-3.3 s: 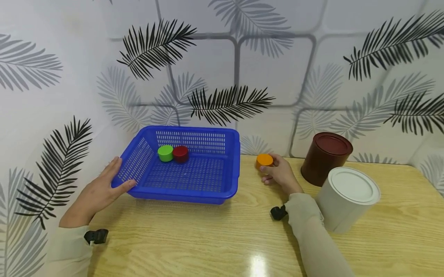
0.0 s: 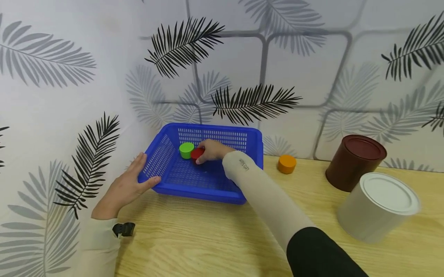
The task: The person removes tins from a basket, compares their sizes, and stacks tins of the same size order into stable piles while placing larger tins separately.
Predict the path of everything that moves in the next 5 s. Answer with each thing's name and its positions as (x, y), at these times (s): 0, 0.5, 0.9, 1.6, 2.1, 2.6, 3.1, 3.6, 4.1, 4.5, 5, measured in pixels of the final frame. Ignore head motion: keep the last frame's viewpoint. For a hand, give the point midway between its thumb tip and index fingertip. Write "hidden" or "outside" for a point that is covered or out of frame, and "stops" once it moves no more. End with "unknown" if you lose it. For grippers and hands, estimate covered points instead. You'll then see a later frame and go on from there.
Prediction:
small red tin: (197, 155) (193, 144) (202, 134) (211, 132) (236, 137) (277, 142) (288, 148) (289, 154) stops
right hand: (200, 154) (195, 144) (201, 135) (209, 133) (233, 136) (271, 141) (285, 145) (285, 151) (285, 153) (285, 153) (286, 157)

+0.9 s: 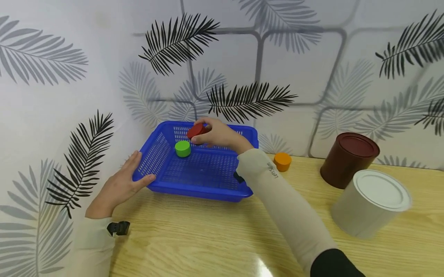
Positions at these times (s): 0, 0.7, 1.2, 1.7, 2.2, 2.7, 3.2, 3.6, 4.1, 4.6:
small red tin: (197, 132) (206, 131) (231, 135) (273, 140) (284, 146) (284, 152) stops
right hand: (197, 133) (205, 131) (229, 134) (266, 139) (280, 143) (280, 149) (280, 151) (281, 151) (281, 155) (284, 146)

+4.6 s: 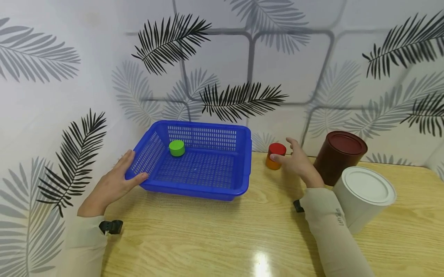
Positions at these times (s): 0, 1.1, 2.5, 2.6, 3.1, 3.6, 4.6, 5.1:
small green tin: (177, 148) (177, 148) (177, 148) (177, 148) (171, 153) (168, 157) (170, 146) (170, 137)
right hand: (276, 145) (232, 106) (185, 140) (185, 141) (179, 147) (174, 152) (173, 145) (174, 134)

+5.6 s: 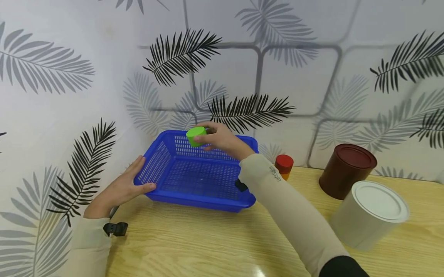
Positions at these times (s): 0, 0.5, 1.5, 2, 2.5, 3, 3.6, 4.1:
small green tin: (196, 136) (204, 139) (239, 142) (288, 149) (287, 152) stops
right hand: (198, 133) (205, 135) (239, 139) (283, 146) (283, 149) (283, 151) (283, 151) (285, 155)

